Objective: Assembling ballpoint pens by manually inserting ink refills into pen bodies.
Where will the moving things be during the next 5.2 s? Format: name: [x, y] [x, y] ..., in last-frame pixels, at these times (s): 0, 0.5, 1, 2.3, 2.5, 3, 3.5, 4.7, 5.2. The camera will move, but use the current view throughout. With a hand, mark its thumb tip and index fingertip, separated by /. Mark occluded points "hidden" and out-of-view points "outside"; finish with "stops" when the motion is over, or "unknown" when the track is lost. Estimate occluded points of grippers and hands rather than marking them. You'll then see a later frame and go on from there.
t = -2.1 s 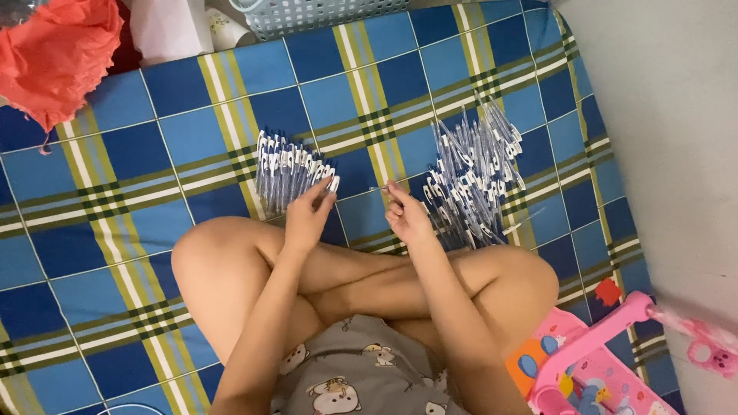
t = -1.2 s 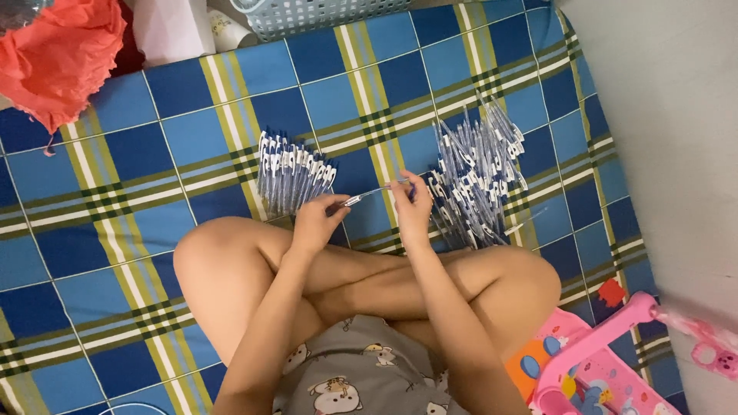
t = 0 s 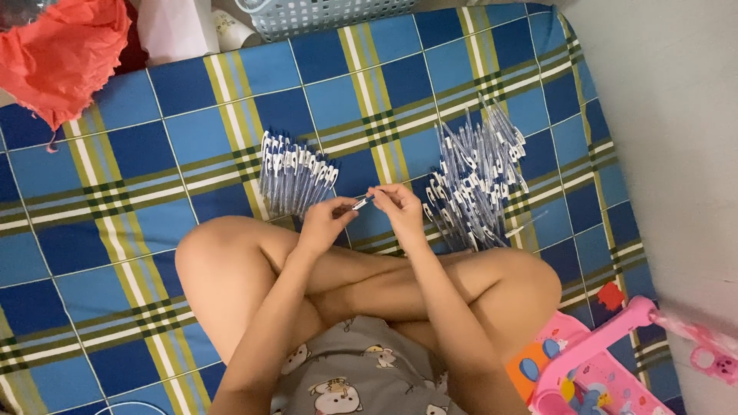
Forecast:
clear pen with white clip: [355, 206] [358, 213] [295, 167] hidden hidden hidden hidden hidden hidden
clear pen with white clip: hidden hidden [435, 192] [367, 207] [362, 204] [368, 189] [348, 179] [354, 203] [357, 202]
blue pen push button: hidden hidden hidden [400, 184] [394, 201] [387, 203] [408, 195] hidden hidden
left hand: [356, 212]/[358, 202] [359, 218]/[361, 209] [308, 176]/[300, 168] [370, 212]/[369, 205] [361, 206]/[365, 199] [358, 182]/[362, 185] [341, 181]/[345, 175] [355, 208]/[358, 199] [356, 208]/[359, 200]
right hand: [375, 191]/[373, 189] [367, 197]/[375, 220] [426, 208]/[430, 203] [413, 173]/[408, 177] [393, 186]/[394, 193] [384, 184]/[374, 187] [402, 183]/[399, 178] [408, 175]/[402, 183] [403, 186]/[389, 176]

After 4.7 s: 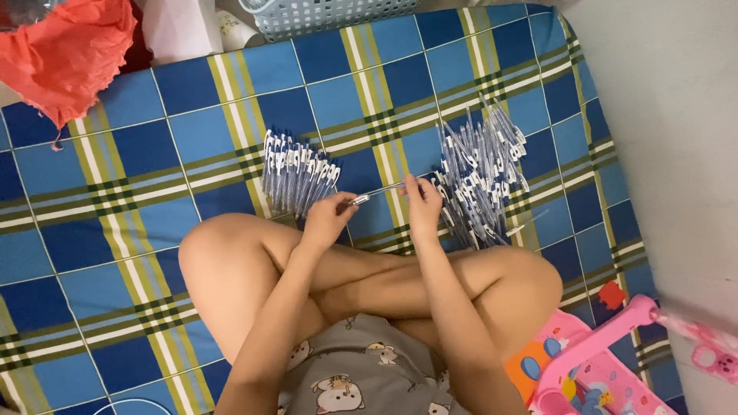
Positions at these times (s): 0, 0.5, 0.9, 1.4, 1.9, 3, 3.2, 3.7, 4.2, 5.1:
clear pen with white clip: [355, 202] [358, 201] [359, 203] [362, 209] [307, 171] hidden hidden hidden hidden hidden
clear pen with white clip: hidden hidden hidden hidden [438, 184] [368, 206] [368, 206] [364, 202] [367, 199] [349, 179]
blue pen push button: hidden hidden hidden hidden hidden [386, 191] [390, 190] [396, 186] [407, 190] [395, 200]
left hand: [356, 207]/[358, 198] [356, 207]/[360, 199] [358, 209]/[361, 202] [361, 213]/[364, 206] [316, 181]/[309, 174] [374, 214]/[375, 206] [371, 213]/[374, 208] [366, 205]/[371, 200] [365, 204]/[370, 199] [340, 175]/[349, 171]
right hand: [409, 174]/[402, 183] [403, 185]/[389, 176] [387, 185]/[381, 179] [375, 195]/[380, 218] [422, 196]/[430, 189] [392, 185]/[386, 186] [397, 178]/[396, 184] [406, 177]/[403, 174] [414, 174]/[408, 169] [390, 182]/[389, 183]

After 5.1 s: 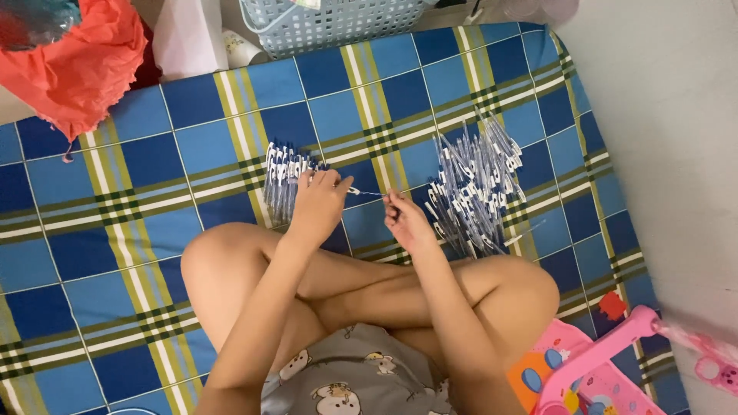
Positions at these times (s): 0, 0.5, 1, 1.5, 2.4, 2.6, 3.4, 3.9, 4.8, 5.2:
clear pen with white clip: [349, 190] [344, 203] [349, 203] [353, 210] [356, 212] [360, 216] [365, 219] [295, 178] hidden hidden
clear pen with white clip: hidden hidden hidden hidden hidden hidden hidden [436, 195] [369, 210] [367, 216]
blue pen push button: [394, 211] [402, 209] [411, 206] [420, 203] [386, 201] [378, 201] hidden hidden hidden hidden
left hand: [340, 187]/[349, 182] [344, 209]/[344, 195] [350, 204]/[352, 193] [354, 213]/[358, 203] [357, 215]/[362, 205] [362, 222]/[365, 210] [363, 224]/[367, 218] [306, 180]/[297, 174] [366, 218]/[371, 209] [371, 220]/[371, 215]
right hand: [389, 193]/[389, 194] [395, 195]/[397, 193] [400, 193]/[406, 191] [408, 189]/[414, 185] [398, 196]/[385, 187] [386, 196]/[381, 190] [378, 200]/[382, 229] [427, 206]/[430, 202] [381, 195]/[378, 200] [402, 191]/[396, 193]

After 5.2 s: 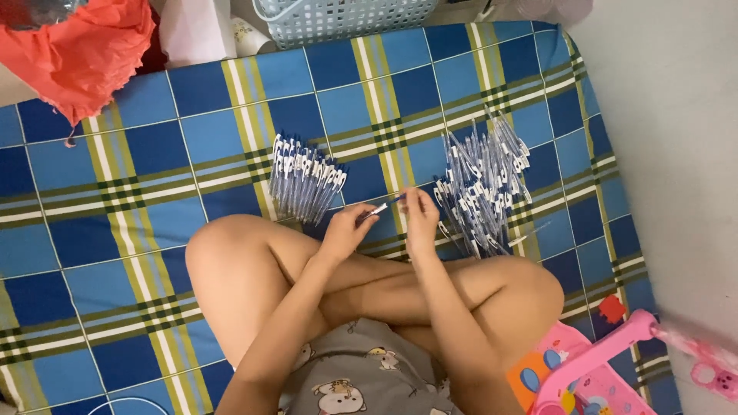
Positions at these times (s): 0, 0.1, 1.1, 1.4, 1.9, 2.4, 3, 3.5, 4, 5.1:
clear pen with white clip: [374, 212] [373, 212] [372, 212] [372, 200] [370, 195] [341, 186] [347, 208] [357, 206] [358, 208] [368, 212]
blue pen push button: [400, 198] [405, 195] [417, 193] [391, 211] [392, 212] hidden hidden hidden hidden [383, 200]
left hand: [378, 217]/[378, 211] [379, 217]/[377, 211] [375, 219]/[377, 211] [362, 197]/[366, 194] [361, 186]/[364, 186] [340, 191]/[342, 182] [344, 195]/[359, 197] [363, 212]/[362, 203] [363, 214]/[364, 206] [369, 217]/[369, 211]
right hand: [410, 188]/[404, 190] [423, 185]/[411, 184] [432, 183]/[420, 180] [392, 192]/[382, 196] [387, 195]/[380, 193] [399, 192]/[396, 188] [395, 194]/[392, 195] [411, 189]/[404, 194] [389, 197]/[390, 193] [391, 196]/[387, 193]

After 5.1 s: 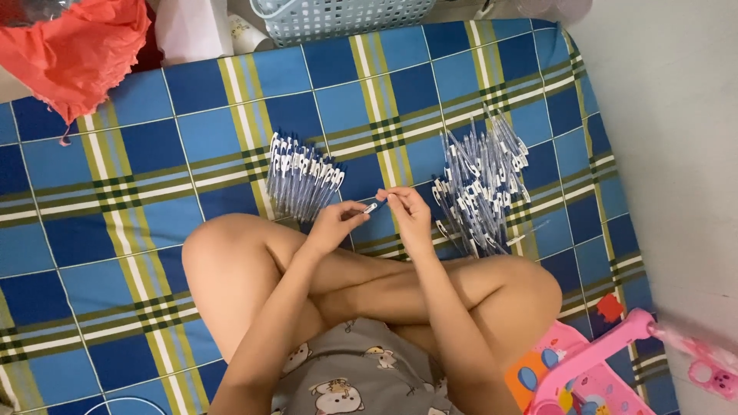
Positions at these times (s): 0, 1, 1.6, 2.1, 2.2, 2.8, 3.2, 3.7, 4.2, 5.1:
clear pen with white clip: [367, 210] [367, 223] [317, 170] hidden hidden hidden hidden hidden hidden hidden
clear pen with white clip: hidden hidden [445, 205] [406, 202] [386, 214] [379, 204] [381, 211] [374, 196] [372, 193] [342, 204]
blue pen push button: hidden hidden hidden hidden hidden [394, 193] [419, 183] [394, 211] [396, 211] [413, 205]
left hand: [367, 215]/[368, 209] [369, 227]/[372, 222] [331, 184]/[321, 171] [370, 200]/[363, 185] [384, 223]/[377, 202] [376, 212]/[380, 206] [379, 215]/[383, 215] [366, 189]/[368, 190] [360, 186]/[364, 190] [342, 194]/[355, 198]
right hand: [390, 194]/[385, 191] [375, 205]/[388, 229] [441, 224]/[445, 216] [400, 206]/[396, 197] [393, 200]/[390, 193] [395, 193]/[391, 191] [430, 175]/[426, 175] [385, 189]/[376, 194] [389, 193]/[378, 194] [411, 185]/[406, 193]

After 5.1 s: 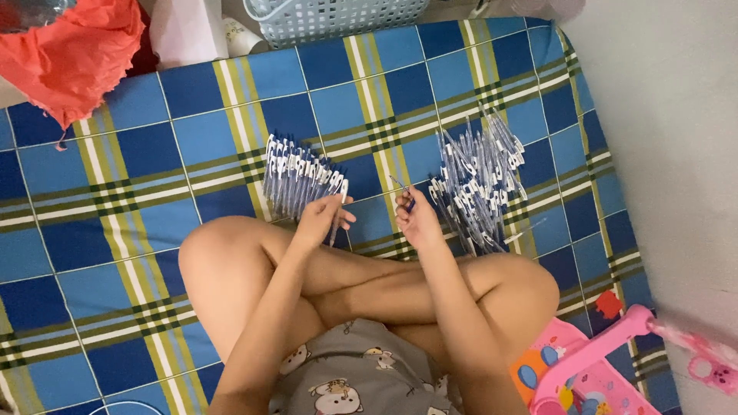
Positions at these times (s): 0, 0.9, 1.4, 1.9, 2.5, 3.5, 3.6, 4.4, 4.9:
clear pen with white clip: [340, 205] [355, 203] [358, 208] [364, 214] [383, 225] [372, 219] [366, 211] hidden hidden
clear pen with white clip: hidden hidden hidden hidden hidden hidden hidden [419, 193] [377, 211]
thin ink refill: [399, 183] [389, 192] [378, 203] hidden hidden hidden hidden hidden hidden
blue pen push button: [411, 205] hidden hidden [397, 210] hidden hidden hidden hidden hidden
left hand: [340, 195]/[353, 199] [358, 210]/[356, 201] [360, 214]/[362, 206] [365, 221]/[365, 213] [385, 233]/[387, 224] [373, 224]/[373, 217] [368, 218]/[366, 212] [350, 199]/[346, 197] [378, 225]/[377, 208]
right hand: [409, 185]/[404, 193] [413, 184]/[406, 198] [397, 195]/[382, 192] [396, 189]/[390, 187] [394, 192]/[390, 189] [383, 207]/[386, 206] [383, 200]/[389, 196] [415, 191]/[421, 188] [384, 197]/[387, 201]

